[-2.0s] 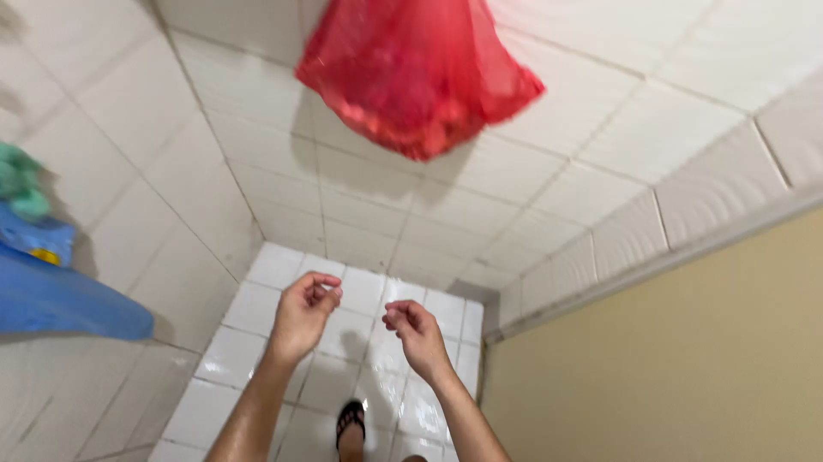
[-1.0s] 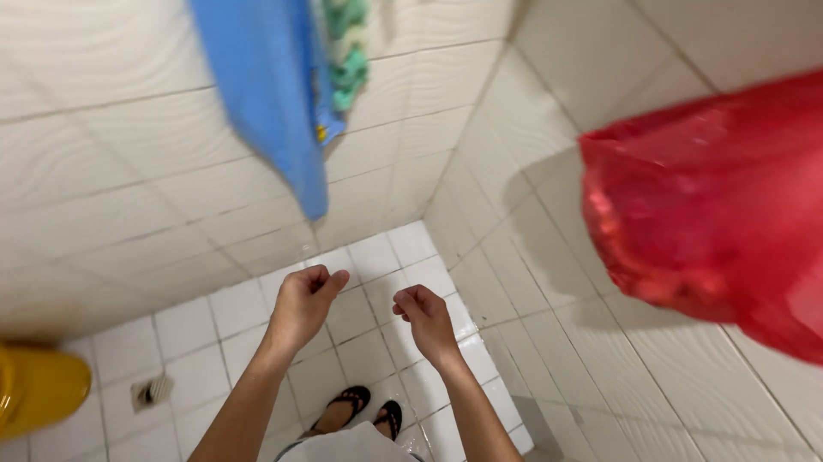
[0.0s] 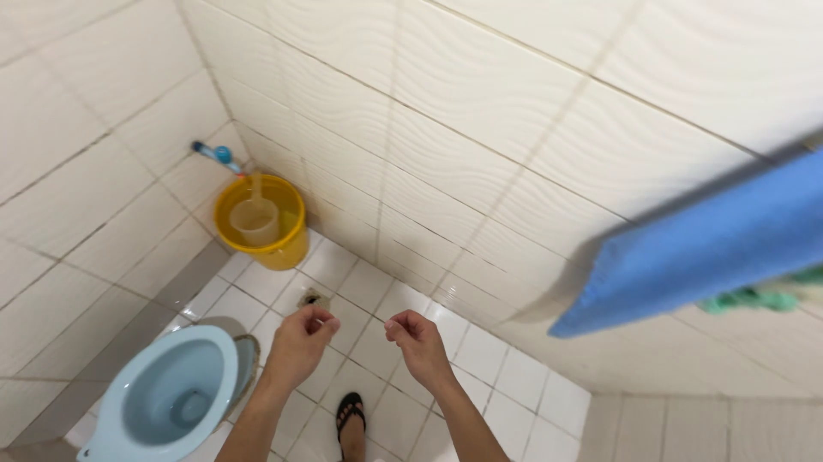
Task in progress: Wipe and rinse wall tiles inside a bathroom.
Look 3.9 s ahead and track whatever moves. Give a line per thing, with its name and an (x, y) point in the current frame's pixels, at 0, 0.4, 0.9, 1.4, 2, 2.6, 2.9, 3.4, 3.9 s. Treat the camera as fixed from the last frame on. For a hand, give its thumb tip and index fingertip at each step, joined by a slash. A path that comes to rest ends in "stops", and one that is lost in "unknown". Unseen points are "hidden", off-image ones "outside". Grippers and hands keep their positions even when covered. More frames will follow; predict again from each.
left hand: (331, 318)/(328, 318) (223, 354)/(222, 361) (128, 433)/(132, 438) outside outside outside outside outside (112, 411)/(118, 412)
right hand: (388, 322)/(387, 330) (254, 323)/(259, 333) (179, 397)/(196, 399) outside outside outside outside outside (135, 382)/(148, 387)

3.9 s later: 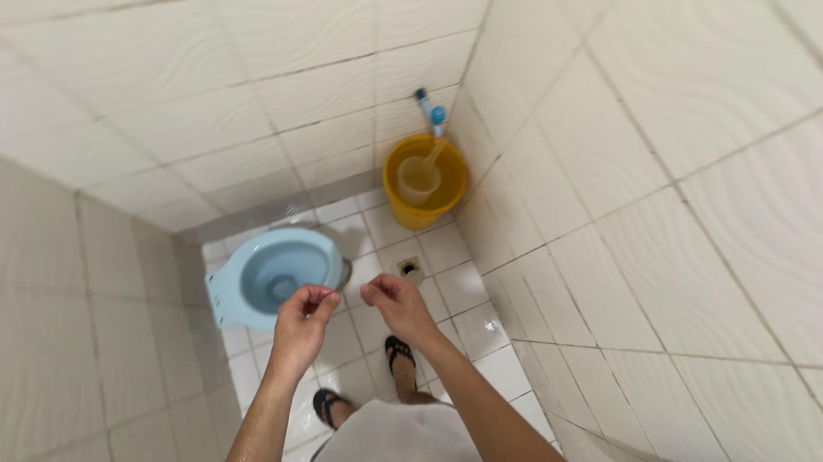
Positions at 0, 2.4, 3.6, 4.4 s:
left hand: (334, 296)/(334, 298) (113, 420)/(71, 441) (256, 103)/(237, 62) (710, 18)/outside
right hand: (363, 289)/(364, 297) (193, 337)/(184, 339) (422, 43)/(399, 13) outside

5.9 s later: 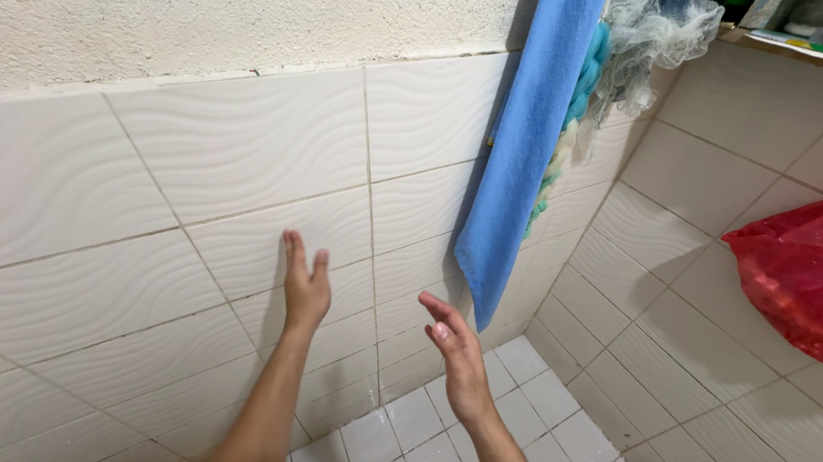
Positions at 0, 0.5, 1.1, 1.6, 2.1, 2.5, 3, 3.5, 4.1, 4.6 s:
left hand: (332, 250)/(295, 231) (254, 316)/(290, 274) (254, 350)/(275, 331) (228, 349)/(258, 413) (331, 338)/(350, 377) (525, 343)/(533, 347) (739, 377)/(774, 408) outside outside outside
right hand: (442, 322)/(426, 295) (426, 338)/(402, 312) (406, 351)/(380, 328) (409, 356)/(381, 334) (456, 359)/(423, 333) (639, 387)/(590, 346) outside outside outside outside

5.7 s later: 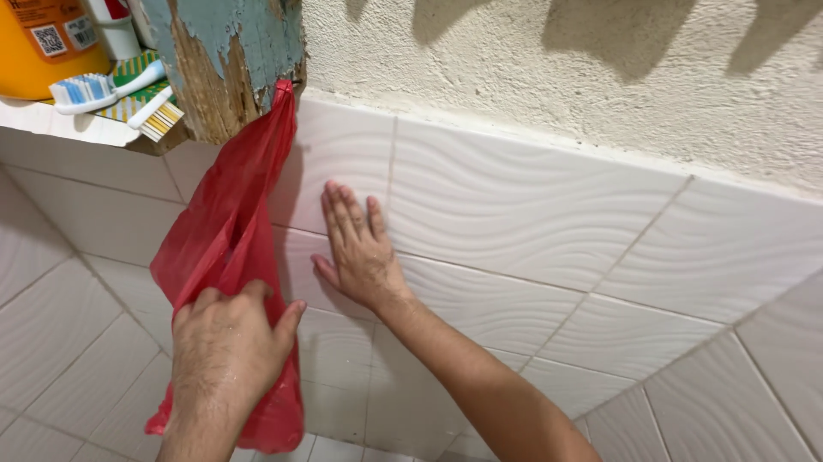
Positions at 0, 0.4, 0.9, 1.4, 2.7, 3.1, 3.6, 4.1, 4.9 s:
red plastic bag: (231, 263) (265, 272) (263, 260) (304, 266) hidden hidden hidden hidden hidden
left hand: (301, 312)/(262, 311) (333, 327)/(305, 318) (357, 312)/(319, 285) (447, 298)/(422, 261) (521, 260)/(545, 323) (593, 274)/(610, 349) (713, 191)/(757, 251) (639, 226)/(697, 259) (593, 264)/(637, 291)
right hand: (311, 252)/(330, 189) (441, 279)/(395, 263) (536, 285)/(456, 255) (601, 291)/(509, 247) (790, 361)/(699, 343) outside/(723, 398) outside outside/(786, 306) (811, 361)/(756, 327)

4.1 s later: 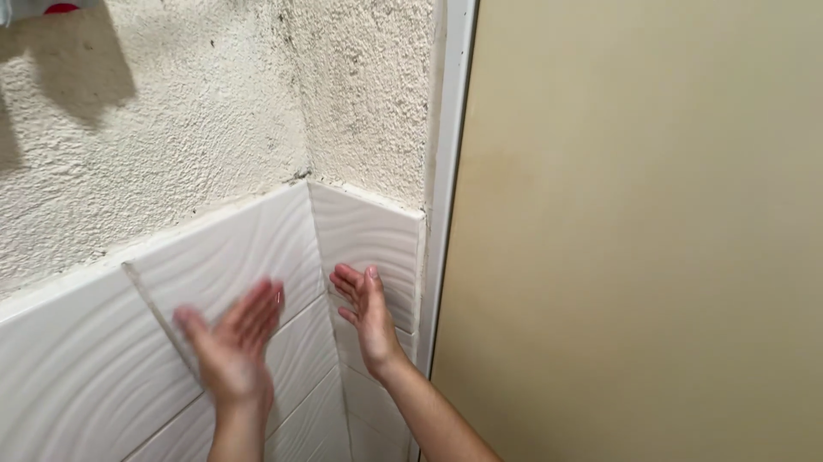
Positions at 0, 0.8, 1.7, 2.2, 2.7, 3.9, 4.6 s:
left hand: (171, 321)/(266, 287) (193, 366)/(264, 337) (363, 382)/(353, 325) (394, 381)/(435, 417) outside unknown
right hand: (376, 273)/(340, 268) (364, 298)/(341, 292) (343, 380)/(341, 332) outside/(410, 423) outside unknown

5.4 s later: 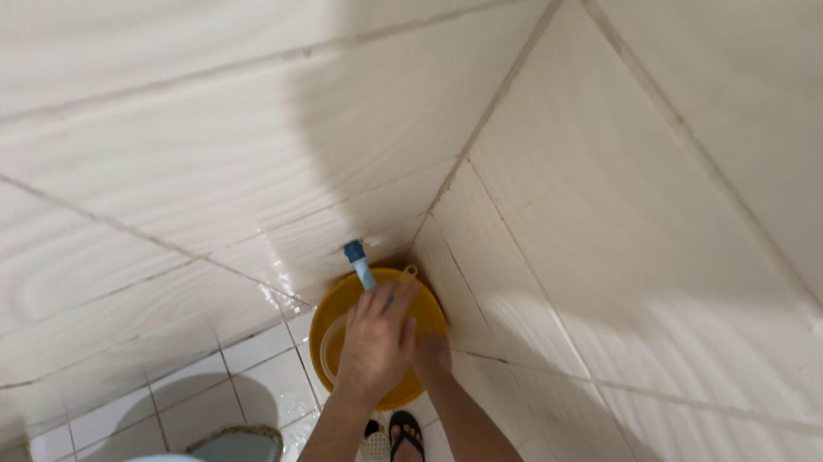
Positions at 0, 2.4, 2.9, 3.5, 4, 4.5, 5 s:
blue tap handle: (387, 302) outside outside hidden hidden hidden hidden

